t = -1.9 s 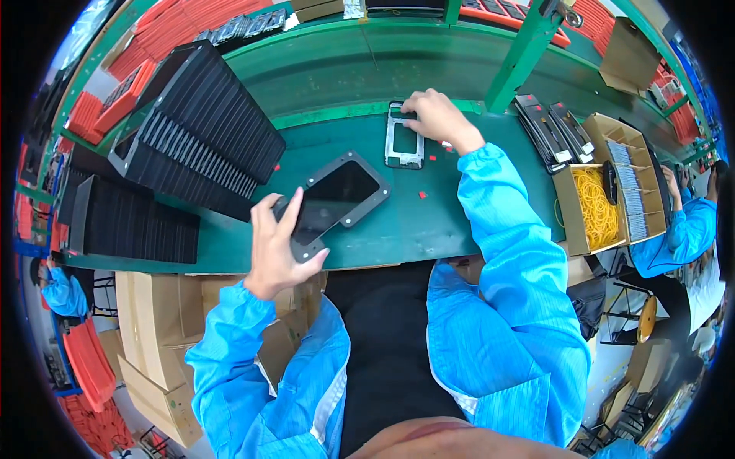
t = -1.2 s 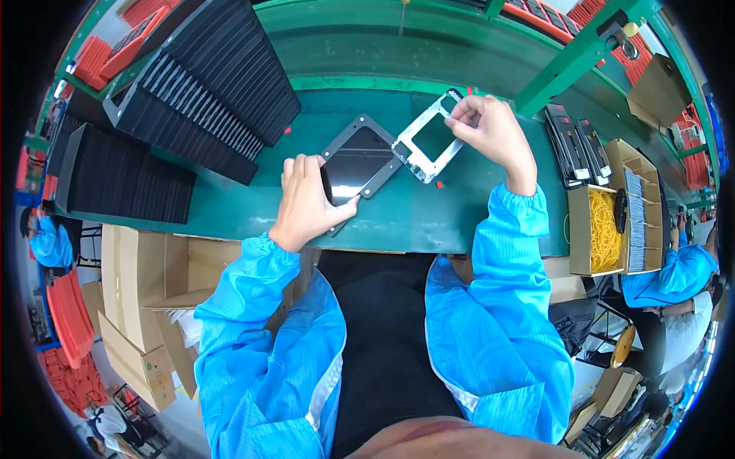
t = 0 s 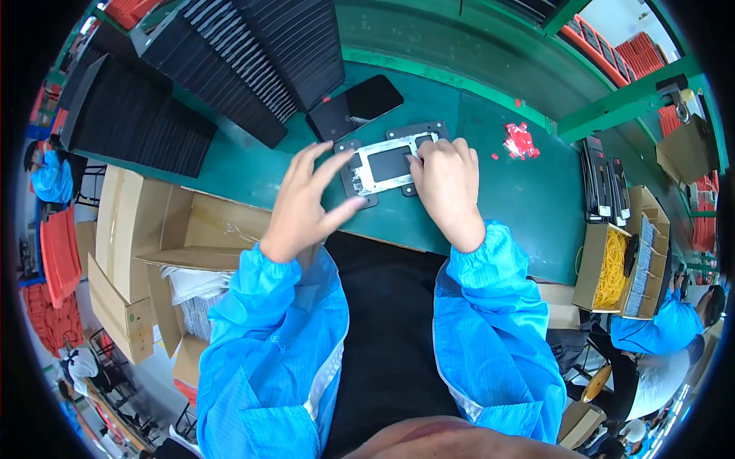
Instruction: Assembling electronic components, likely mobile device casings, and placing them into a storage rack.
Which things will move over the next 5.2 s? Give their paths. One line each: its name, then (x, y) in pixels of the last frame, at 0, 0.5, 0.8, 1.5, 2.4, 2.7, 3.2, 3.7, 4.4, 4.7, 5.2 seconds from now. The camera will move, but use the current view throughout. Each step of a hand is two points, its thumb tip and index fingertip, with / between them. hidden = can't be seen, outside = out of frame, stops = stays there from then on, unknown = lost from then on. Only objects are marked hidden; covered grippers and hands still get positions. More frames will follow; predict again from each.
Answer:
silver phone frame: (394, 163) (409, 160) (445, 160) stops
phone display panel with flex cable: hidden hidden hidden hidden (437, 208) (474, 239) (440, 253) (469, 257) (424, 202) (429, 190) (408, 134)
left hand: (354, 201)/(346, 152) (380, 210)/(384, 163) (397, 204)/(392, 159) (423, 234)/(435, 217) (450, 257)/(444, 192) (457, 250)/(450, 200) (411, 252)/(397, 233) (442, 258)/(439, 221) (388, 208)/(443, 194) (384, 178)/(449, 184) (395, 169)/(366, 110)
right hand: (416, 160)/(424, 157) (424, 183)/(427, 184) (577, 198)/(592, 189) (624, 233)/(634, 230) (470, 242)/(468, 235) (509, 231)/(498, 215) (513, 247)/(499, 229) (524, 256)/(506, 247) (530, 136)/(531, 134) (465, 218)/(455, 176) (506, 112)/(492, 107)

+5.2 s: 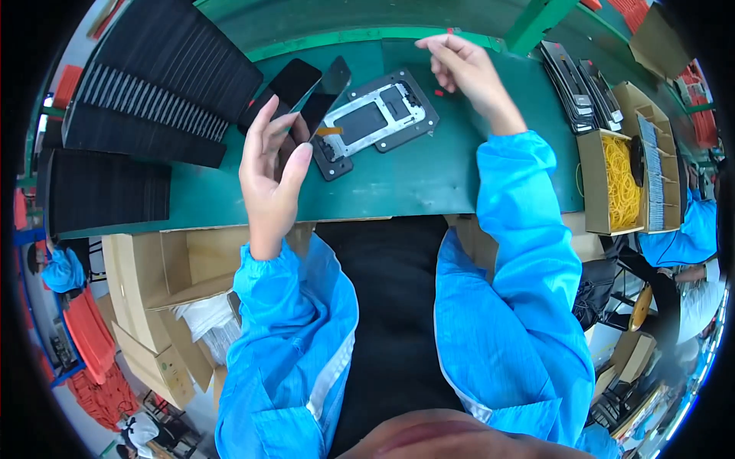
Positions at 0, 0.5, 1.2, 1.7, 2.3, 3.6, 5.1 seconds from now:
dark gray assembly jig: (373, 124) (373, 124) (373, 124) (373, 124) (373, 124) (269, 106) hidden
black phone-shaped pad: (283, 92) (283, 92) (283, 92) (283, 92) (283, 92) hidden (315, 105)
phone display panel with flex cable: (318, 106) (363, 104) (373, 114) (371, 118) (372, 115) (268, 103) hidden
left hand: (311, 144)/(274, 100) (369, 127)/(337, 81) (376, 140)/(355, 87) (372, 144)/(351, 92) (371, 142)/(349, 91) (227, 188)/(214, 132) (325, 135)/(281, 96)
right hand: (429, 45)/(416, 46) (421, 60)/(411, 61) (411, 106)/(411, 79) (409, 109)/(410, 79) (409, 107)/(411, 79) (443, 70)/(429, 78) (359, 132)/(363, 123)

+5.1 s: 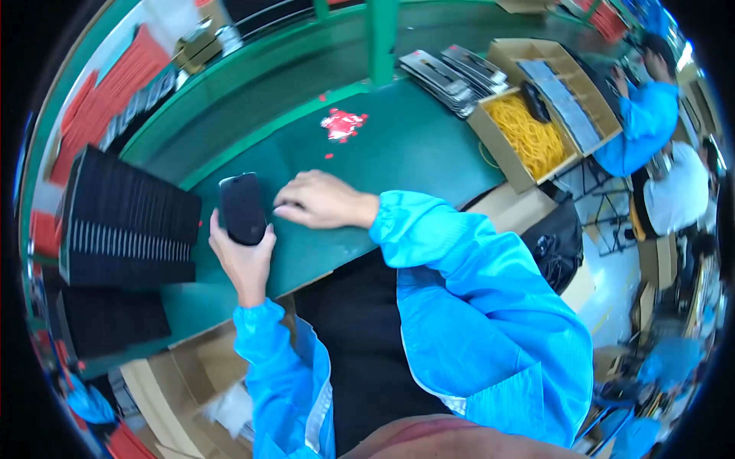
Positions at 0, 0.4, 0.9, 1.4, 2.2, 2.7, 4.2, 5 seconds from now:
black phone-shaped pad: (242, 208) (327, 171) (438, 70) (451, 76) stops
left hand: (261, 227)/(216, 209) (294, 232)/(264, 206) (301, 224)/(294, 224) (244, 264)/(258, 271) (57, 323)/(79, 351) (60, 323)/(75, 352) (62, 313)/(77, 345) (55, 331)/(56, 327)
right hand: (283, 214)/(284, 206) (330, 168)/(329, 135) (458, 63)/(464, 49) (270, 265)/(283, 250) (258, 285)/(269, 270) stops

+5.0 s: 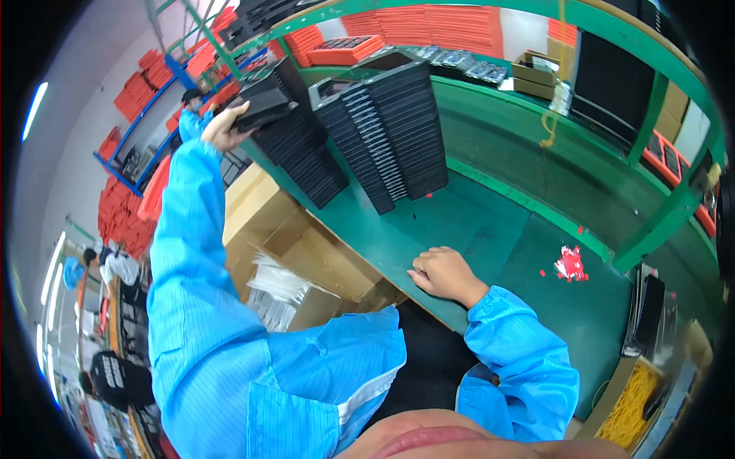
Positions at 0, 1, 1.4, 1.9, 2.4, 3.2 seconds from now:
black foam block: (263, 110) (359, 78) (358, 79) (368, 71) (363, 72) hidden
left hand: (247, 102)/(251, 102) (327, 54)/(338, 63) (337, 56)/(347, 65) (352, 93)/(372, 45) (352, 96)/(364, 48) (353, 151)/(406, 144)
right hand: (413, 274)/(425, 275) (408, 280)/(424, 281) (410, 281)/(424, 281) (411, 280)/(426, 281) (409, 277)/(425, 278) (380, 289)/(384, 269)

